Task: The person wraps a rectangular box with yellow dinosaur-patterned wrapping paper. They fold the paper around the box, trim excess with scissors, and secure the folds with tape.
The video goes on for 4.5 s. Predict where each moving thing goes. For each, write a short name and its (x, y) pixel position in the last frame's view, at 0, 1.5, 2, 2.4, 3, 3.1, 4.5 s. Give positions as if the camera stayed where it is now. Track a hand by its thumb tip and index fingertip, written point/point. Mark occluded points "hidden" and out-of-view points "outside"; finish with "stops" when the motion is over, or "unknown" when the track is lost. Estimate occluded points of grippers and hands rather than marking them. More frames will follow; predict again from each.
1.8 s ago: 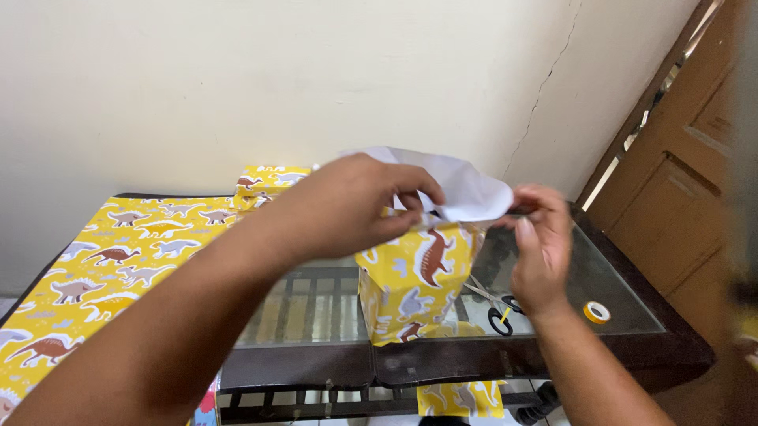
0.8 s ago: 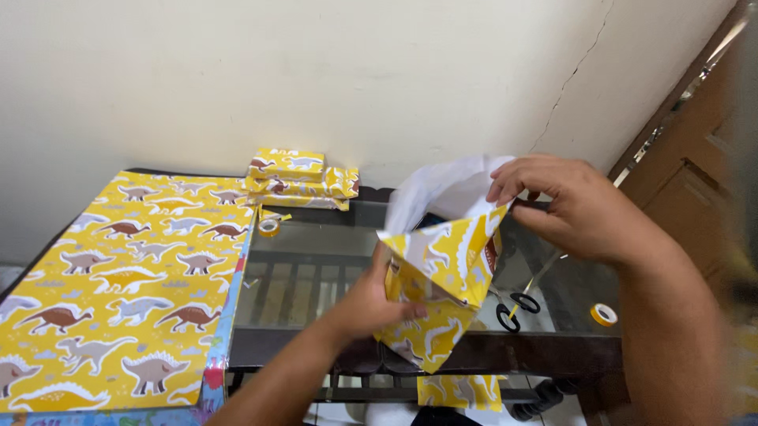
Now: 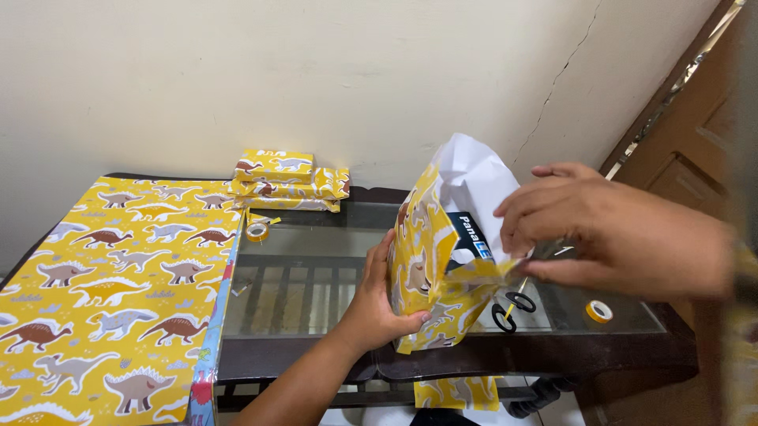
box partly wrapped in yellow dinosaur paper: (448, 254) (461, 248) (475, 233) (456, 231) (455, 225) (459, 224) (450, 238)
left hand: (425, 318)/(391, 230) (448, 299)/(458, 266) (450, 309)/(460, 259) (454, 306)/(461, 266) (454, 268)/(447, 254) (467, 270)/(464, 243) (426, 196)/(430, 184)
right hand: (533, 284)/(517, 256) (544, 290)/(528, 274) (460, 326)/(522, 275) (447, 311)/(466, 248) (466, 275)/(503, 243) (460, 270)/(494, 235) (458, 278)/(458, 251)

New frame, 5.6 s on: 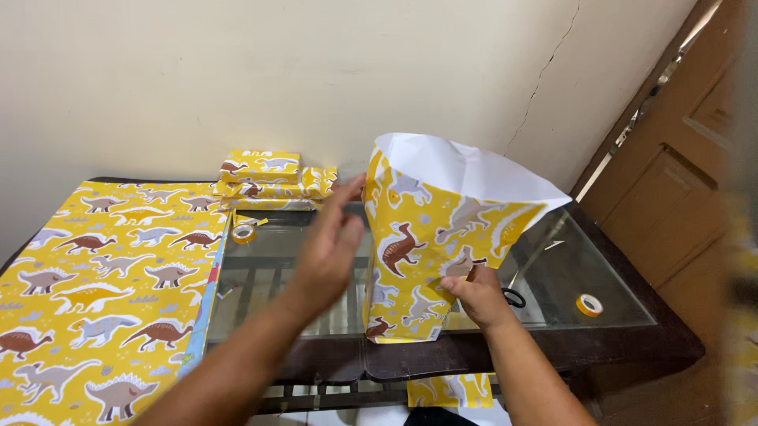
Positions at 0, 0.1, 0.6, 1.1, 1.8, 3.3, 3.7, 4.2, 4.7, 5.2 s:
box partly wrapped in yellow dinosaur paper: (436, 237) (435, 235) (433, 232) (487, 288) outside outside outside outside outside outside
left hand: (361, 218)/(361, 174) (356, 156)/(351, 141) (396, 144)/(381, 128) (363, 123)/(356, 124) outside outside outside outside outside outside
right hand: (447, 281)/(448, 247) (442, 286)/(445, 249) (435, 287)/(436, 263) (507, 354)/(502, 283) outside outside outside outside outside outside

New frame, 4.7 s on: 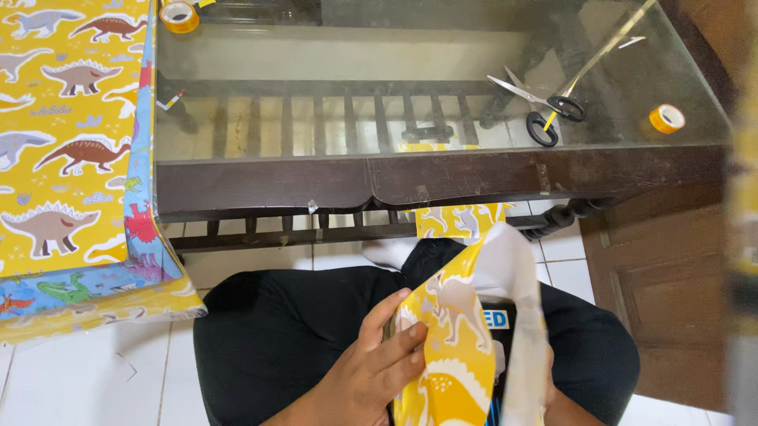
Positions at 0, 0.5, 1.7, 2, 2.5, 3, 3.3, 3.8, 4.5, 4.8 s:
box partly wrapped in yellow dinosaur paper: (468, 337) (456, 340) (451, 352) (449, 348) (453, 343) (462, 348) (459, 344) (457, 348) (480, 357) (474, 354)
left hand: (426, 405)/(423, 356) (412, 417)/(427, 346) (415, 410)/(409, 343) (401, 411)/(413, 351) (409, 410)/(411, 340) (429, 420)/(430, 349) (427, 410)/(420, 345) (424, 415)/(423, 347) (426, 411)/(421, 351) (419, 416)/(414, 344)
right hand: (479, 349)/(476, 318) (485, 355)/(478, 313) (477, 393)/(467, 370) (534, 390)/(515, 359) (498, 361)/(493, 337) (518, 344)/(492, 307) (539, 319)/(524, 300) (513, 411)/(495, 395) outside/(594, 423) outside/(581, 419)

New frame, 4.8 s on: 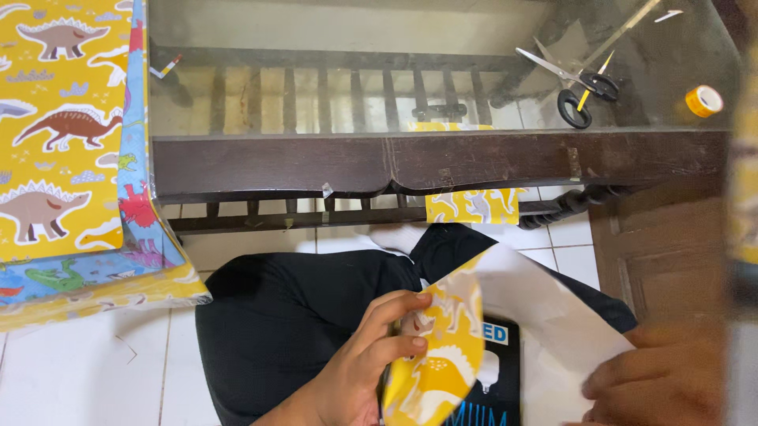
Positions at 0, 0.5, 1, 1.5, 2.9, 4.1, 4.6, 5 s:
box partly wrapped in yellow dinosaur paper: (483, 349) (399, 285) (449, 286) (514, 325) (484, 295) (480, 298) (481, 311) (480, 313)
left hand: (427, 418)/(423, 343) (319, 336)/(367, 277) (383, 292)/(383, 226) (423, 331)/(405, 312) (290, 327)/(285, 302) (447, 344)/(415, 247) (406, 362)/(441, 324) (385, 350)/(429, 308)
right hand: outside/(590, 412) (651, 315)/(585, 190) (543, 348)/(484, 303) (603, 360)/(505, 273) (574, 359)/(500, 290) (532, 370)/(515, 277) (532, 382)/(511, 280) (537, 388)/(511, 283)

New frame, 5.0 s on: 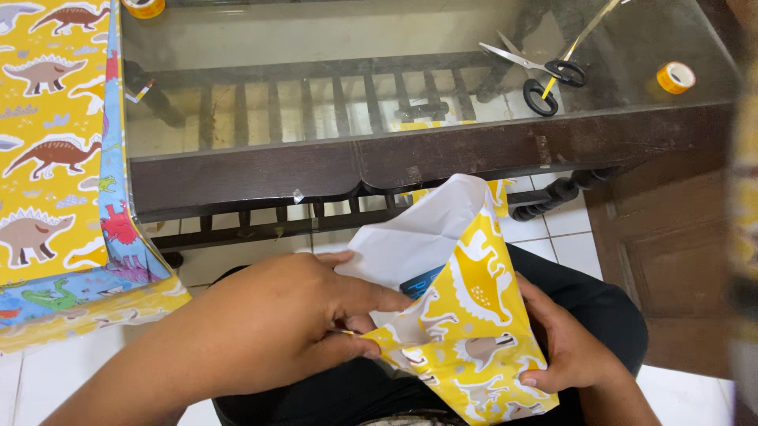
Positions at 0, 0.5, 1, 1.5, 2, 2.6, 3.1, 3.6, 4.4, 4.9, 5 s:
box partly wrapped in yellow dinosaur paper: (459, 308) (470, 309) (465, 313) (472, 286) (435, 300) (453, 298) (444, 302) (453, 310) (486, 329) (463, 327) (464, 327)
left hand: (357, 347)/(400, 304) (341, 334)/(371, 321) (348, 375)/(361, 359) (390, 329)/(373, 277) (408, 295)/(378, 245) (445, 331)/(395, 240) (447, 352)/(424, 267) (454, 358)/(436, 285) (436, 407)/(406, 331) (439, 407)/(405, 311) (440, 407)/(396, 304)
right hand: (525, 380)/(499, 278) (541, 380)/(510, 283) (546, 394)/(516, 291) (514, 372)/(490, 302) (467, 357)/(473, 278) (499, 337)/(493, 268) (617, 297)/(580, 270) (520, 284)/(506, 286) (519, 325)/(495, 279) (513, 326)/(511, 298) (500, 351)/(513, 306)

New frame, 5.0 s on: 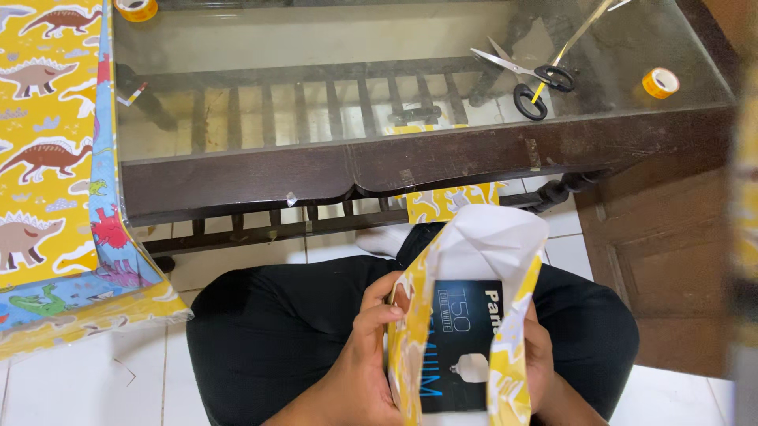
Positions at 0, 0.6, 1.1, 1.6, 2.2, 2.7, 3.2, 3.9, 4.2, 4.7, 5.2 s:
box partly wrapped in yellow dinosaur paper: (462, 331) (451, 291) (469, 312) (463, 327) (449, 350) (440, 353) (443, 358) (439, 335) (451, 276) (442, 272) (448, 268)
left hand: (439, 412)/(395, 310) (469, 372)/(378, 285) (434, 371)/(394, 278) (430, 408)/(387, 307) (431, 419)/(421, 344) outside/(370, 320) outside/(381, 335) (420, 387)/(385, 275) (439, 366)/(384, 297) (443, 360)/(383, 298) (434, 347)/(386, 291)
right hand: (498, 355)/(510, 310) (493, 308)/(482, 277) (523, 264)/(499, 246) (515, 331)/(505, 286) (460, 385)/(477, 347) (460, 389)/(464, 362) (465, 392)/(446, 362) (450, 385)/(444, 339) (449, 336)/(463, 296) (423, 363)/(435, 328) (464, 347)/(459, 322)

